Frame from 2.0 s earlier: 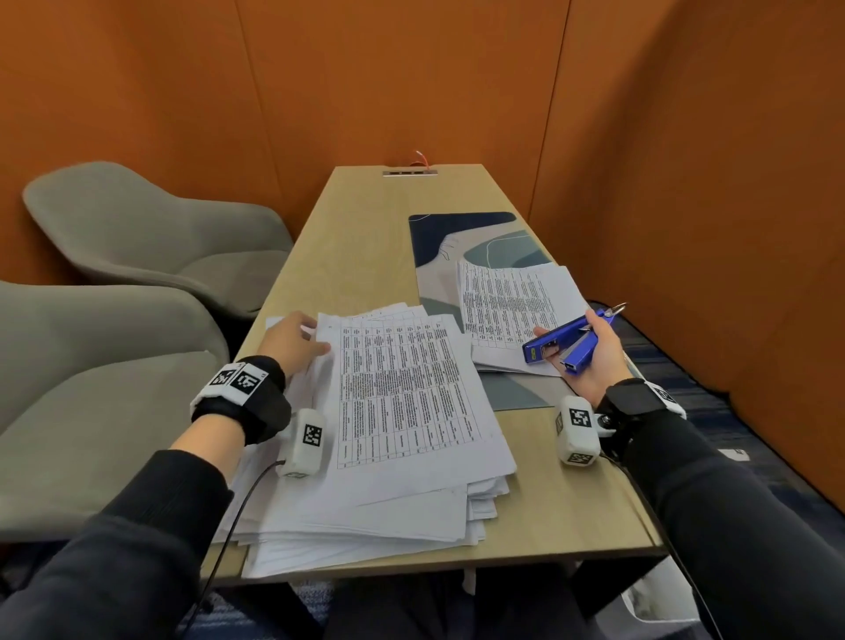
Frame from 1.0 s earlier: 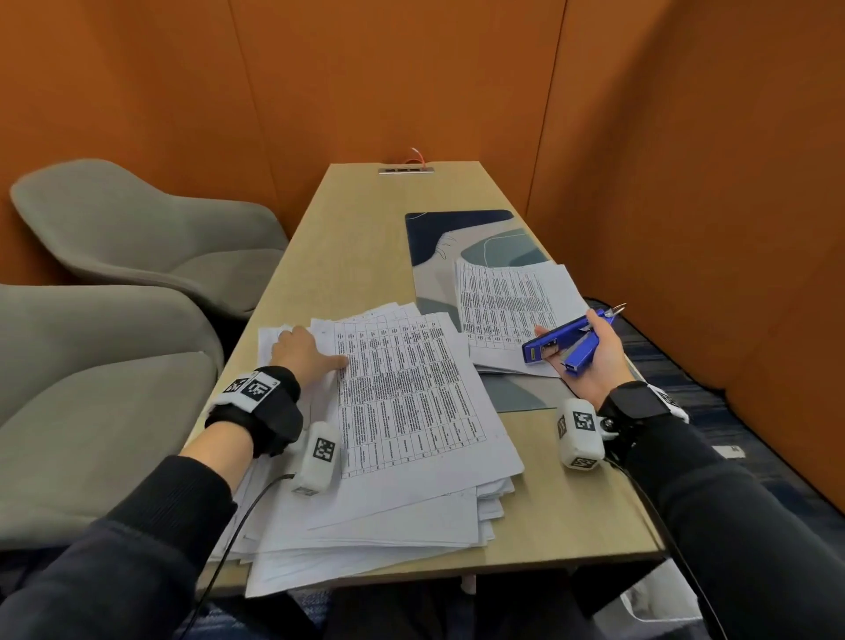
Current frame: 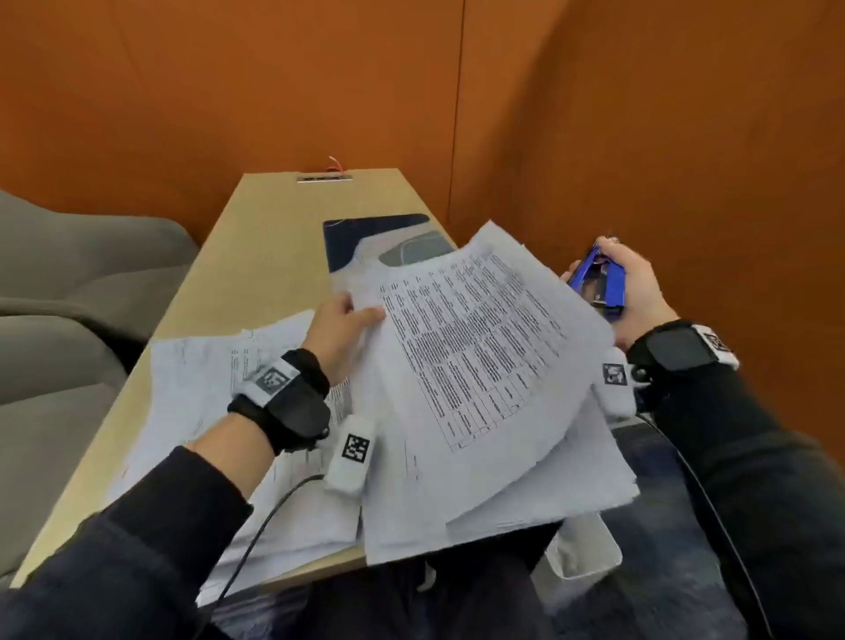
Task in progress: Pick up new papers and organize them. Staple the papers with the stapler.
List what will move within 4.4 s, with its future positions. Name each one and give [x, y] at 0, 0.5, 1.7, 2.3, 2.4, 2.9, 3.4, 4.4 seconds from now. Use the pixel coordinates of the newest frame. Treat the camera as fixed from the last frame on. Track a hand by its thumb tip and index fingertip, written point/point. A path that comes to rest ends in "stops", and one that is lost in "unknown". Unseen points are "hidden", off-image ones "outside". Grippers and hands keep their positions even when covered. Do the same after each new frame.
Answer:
blue stapler: [598, 282] [520, 382] [503, 403] [508, 387] [511, 392] [528, 418] [515, 411] [672, 501]
set of printed sheets: [478, 363] [493, 435] [491, 457] [506, 472] [508, 471] [512, 472] [510, 476] [493, 418]
left hand: [390, 304]/[381, 305] [422, 361]/[434, 360] [448, 376]/[447, 357] [441, 376]/[440, 374] [441, 377]/[443, 374] [449, 380]/[453, 370] [451, 387]/[459, 373] [482, 308]/[478, 314]
right hand: [603, 238]/[592, 260] [487, 371]/[478, 333] [466, 374]/[448, 355] [481, 391]/[434, 364] [480, 393]/[446, 363] [490, 398]/[464, 373] [478, 382]/[456, 370] [638, 475]/[625, 455]

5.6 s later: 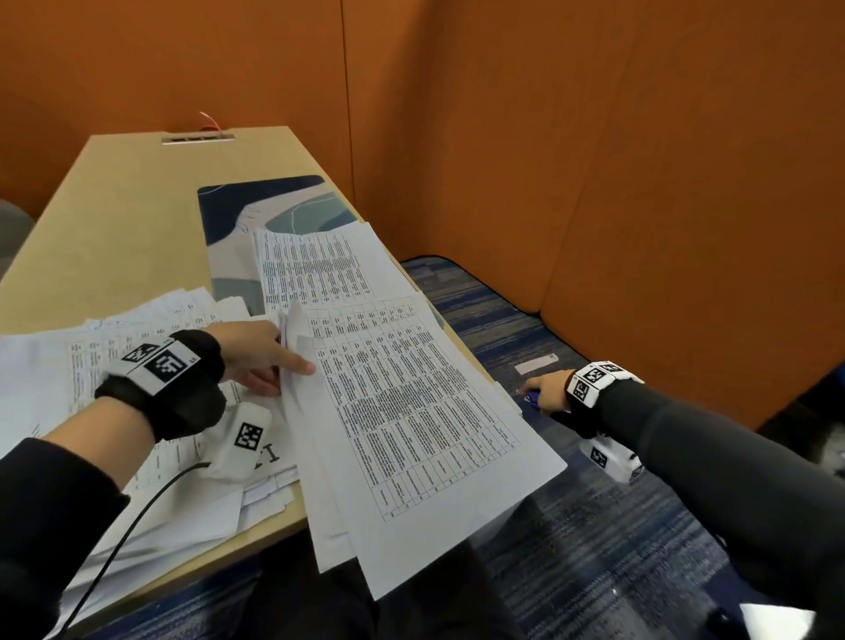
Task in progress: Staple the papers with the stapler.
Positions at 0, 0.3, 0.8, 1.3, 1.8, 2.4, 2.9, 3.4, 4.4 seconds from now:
blue stapler: [535, 400] [539, 413] [542, 409] [536, 295] [458, 246] [446, 259] [455, 247] [449, 286] [460, 283]
set of printed sheets: [409, 420] [402, 410] [404, 409] [382, 323] [371, 241] [361, 250] [368, 228] [378, 249] [374, 241]
left hand: [309, 377]/[302, 368] [316, 345]/[308, 350] [323, 375]/[321, 364] [298, 245]/[309, 250] [279, 191]/[289, 202] [253, 139]/[239, 109] [253, 200]/[271, 202] [280, 251]/[302, 260] [250, 179]/[273, 183]
right hand: [546, 409]/[525, 395] [560, 420]/[540, 408] [550, 413]/[531, 403] [524, 263]/[516, 280] [445, 210]/[442, 216] [431, 220]/[420, 219] [442, 202]/[438, 227] [437, 246]/[436, 269] [448, 253]/[451, 259]

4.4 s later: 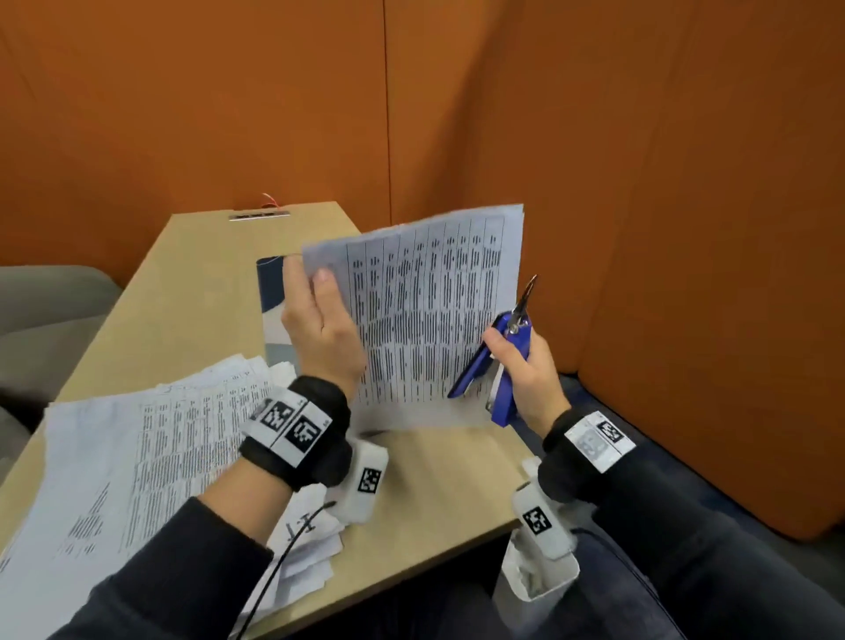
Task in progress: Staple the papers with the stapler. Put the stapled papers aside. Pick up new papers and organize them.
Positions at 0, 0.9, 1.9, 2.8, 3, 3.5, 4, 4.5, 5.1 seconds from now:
blue stapler: [499, 360] [494, 369] [447, 249] [414, 269] [437, 256] [452, 287] [277, 388] [309, 361] [448, 335]
set of printed sheets: [420, 323] [428, 326] [457, 439] [439, 452] [436, 428] [370, 331] stops
set of printed sheets marked I.T: [195, 459] [195, 459] [195, 459] [195, 459] [195, 459] [195, 459] [193, 456] [129, 453] [404, 459]
left hand: [318, 274]/[336, 277] [341, 298]/[353, 313] [428, 333]/[424, 338] [437, 335]/[411, 337] [400, 368]/[402, 356] [320, 319]/[320, 314] [157, 405]/[120, 418] [140, 396]/[153, 375] [351, 414]/[362, 396]
right hand: [487, 332]/[490, 338] [479, 328]/[486, 343] [422, 202]/[435, 242] [386, 259]/[410, 292] [416, 238]/[425, 267] [443, 268]/[443, 287] [263, 360]/[257, 376] [289, 349]/[281, 353] [431, 348]/[461, 362]

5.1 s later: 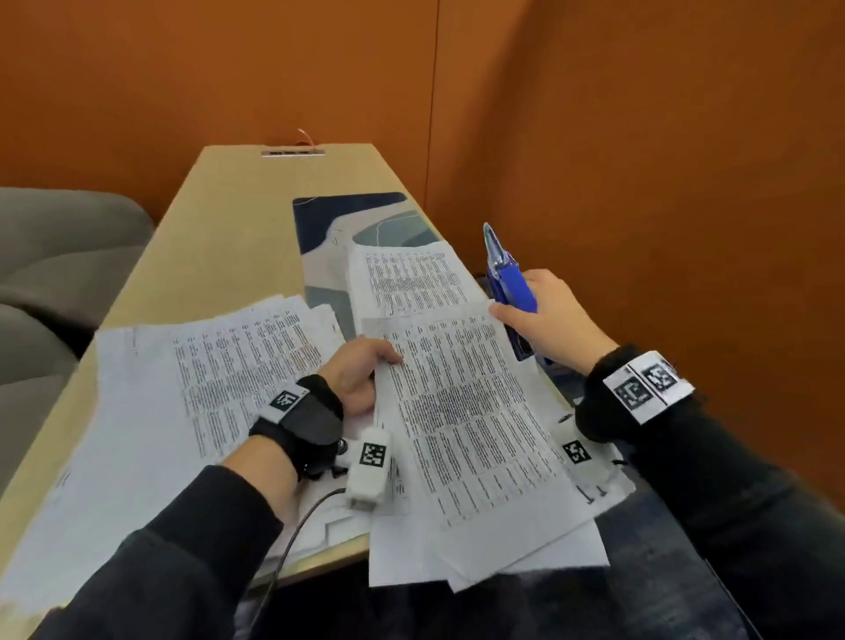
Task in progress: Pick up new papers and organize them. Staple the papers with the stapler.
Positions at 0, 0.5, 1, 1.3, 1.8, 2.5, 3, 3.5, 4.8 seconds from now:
blue stapler: [510, 290] [519, 404] [512, 408] [500, 404] [504, 405] [542, 375] [638, 462] [632, 417] [551, 306]
set of printed sheets marked I.T: [462, 416] [467, 428] [468, 429] [467, 431] [479, 446] [510, 429] [479, 401] [475, 345] [484, 261]
left hand: [398, 365]/[408, 347] [398, 360]/[415, 352] [422, 372]/[426, 354] [424, 376]/[430, 355] [435, 349]/[439, 345] [461, 329]/[467, 326] [409, 354]/[415, 329] [391, 288]/[395, 283] [378, 221]/[392, 236]
right hand: [490, 303]/[522, 321] [483, 392]/[466, 356] [474, 391]/[455, 358] [463, 384]/[449, 350] [464, 383]/[439, 346] [509, 342]/[481, 316] [621, 454]/[595, 430] [610, 425]/[627, 427] [542, 257]/[527, 279]

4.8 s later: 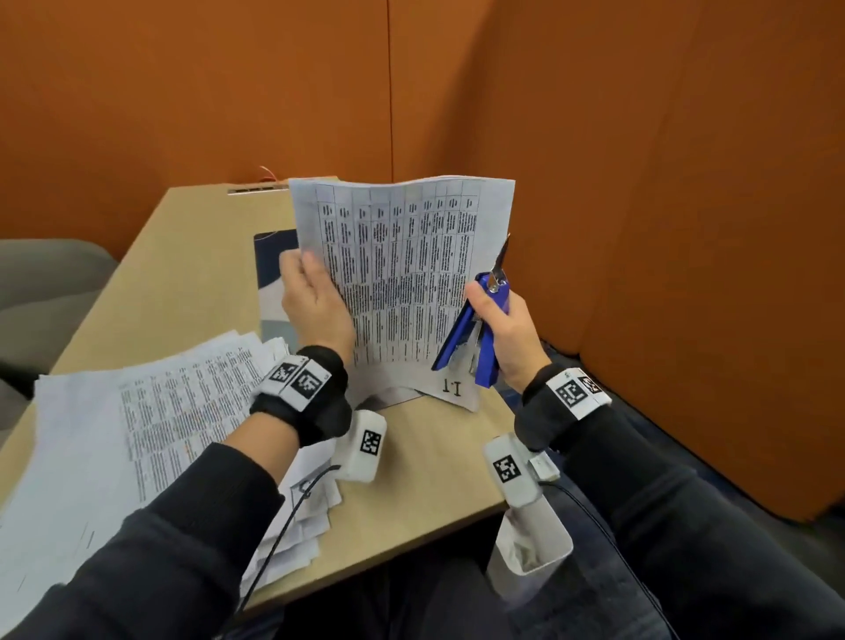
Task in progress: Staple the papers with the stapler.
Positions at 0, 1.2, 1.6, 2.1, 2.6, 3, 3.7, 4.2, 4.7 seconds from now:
blue stapler: [481, 325] [512, 319] [509, 321] [508, 322] [479, 316] [484, 319] [478, 286] [482, 326] [447, 214]
set of printed sheets marked I.T: [399, 288] [446, 284] [442, 291] [442, 291] [412, 293] [409, 289] [389, 255] [402, 296] [432, 389]
left hand: [307, 255]/[322, 268] [341, 354]/[348, 342] [348, 354]/[346, 347] [331, 354]/[334, 327] [346, 352]/[329, 346] [308, 337]/[309, 336] [309, 224]/[323, 229] [316, 260]/[332, 263] [390, 303]/[402, 319]
right hand: [464, 279]/[459, 300] [516, 266]/[519, 288] [514, 271]/[516, 288] [505, 269]/[508, 290] [479, 274]/[469, 280] [488, 280]/[468, 281] [461, 234]/[457, 259] [461, 281]/[470, 310] [427, 160]/[440, 194]

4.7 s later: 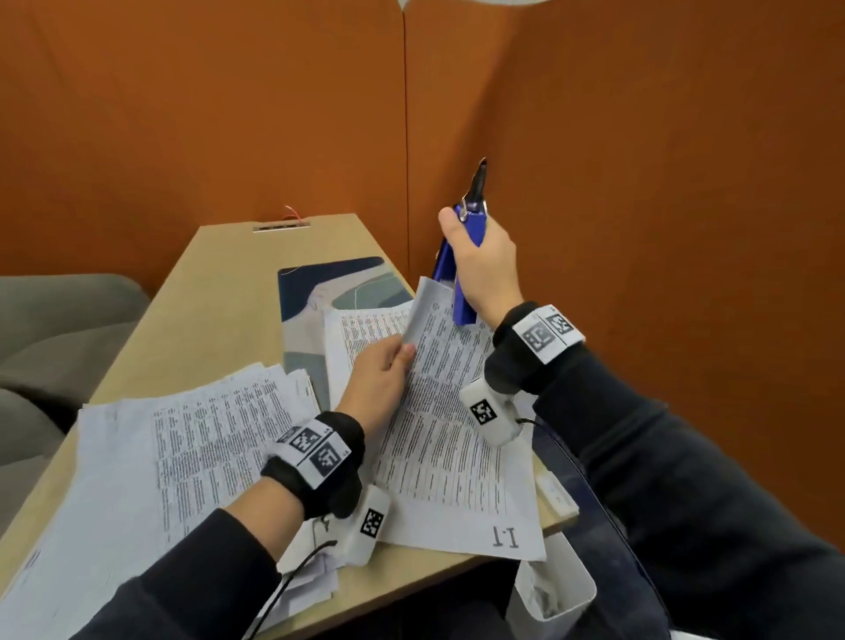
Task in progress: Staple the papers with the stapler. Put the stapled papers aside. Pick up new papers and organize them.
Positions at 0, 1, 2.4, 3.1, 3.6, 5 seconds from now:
blue stapler: [465, 257] [432, 277] [412, 310] [277, 399] [306, 338] [452, 459]
set of printed sheets marked I.T: [452, 422] [452, 436] [370, 346] stops
set of printed sheets: [222, 455] [222, 455] [222, 455] [130, 472] [116, 452] [411, 481]
left hand: [411, 339]/[422, 354] [455, 332]/[437, 329] [304, 316]/[299, 315] [162, 417]/[160, 422] [117, 404]/[157, 375] [383, 423]/[383, 401]
right hand: [446, 210]/[457, 239] [400, 273]/[426, 294] [398, 293]/[395, 305] [259, 385]/[260, 393] [286, 319]/[275, 326] [414, 442]/[393, 404]

